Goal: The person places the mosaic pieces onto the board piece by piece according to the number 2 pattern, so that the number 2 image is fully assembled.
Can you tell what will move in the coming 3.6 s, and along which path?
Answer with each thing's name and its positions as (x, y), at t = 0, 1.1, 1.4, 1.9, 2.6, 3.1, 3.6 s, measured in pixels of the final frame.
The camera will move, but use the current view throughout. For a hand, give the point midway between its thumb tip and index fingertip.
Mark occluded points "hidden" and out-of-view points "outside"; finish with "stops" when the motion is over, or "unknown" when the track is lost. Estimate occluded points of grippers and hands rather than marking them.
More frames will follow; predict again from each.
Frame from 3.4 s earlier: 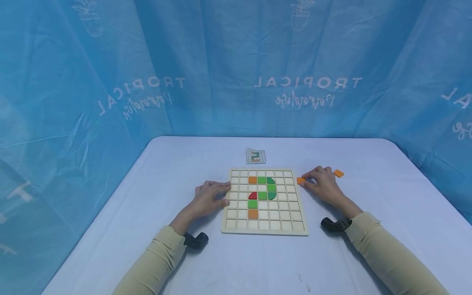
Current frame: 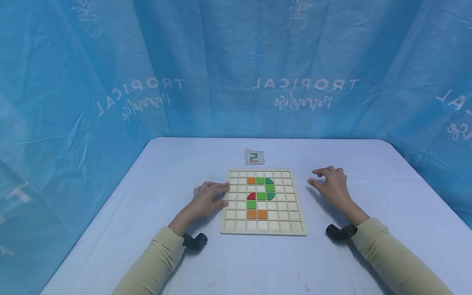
orange square mosaic tile: hidden (336, 173) (336, 173) (328, 172) (286, 197) (274, 211) (273, 214)
right hand: (305, 177) (330, 172) (330, 172) (322, 173) (279, 198) (267, 212) (265, 214)

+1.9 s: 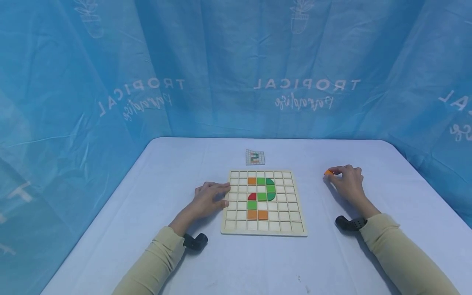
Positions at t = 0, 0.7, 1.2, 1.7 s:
orange square mosaic tile: (329, 173) (286, 197) (275, 212) (274, 214)
right hand: (323, 173) (279, 198) (267, 212) (266, 214)

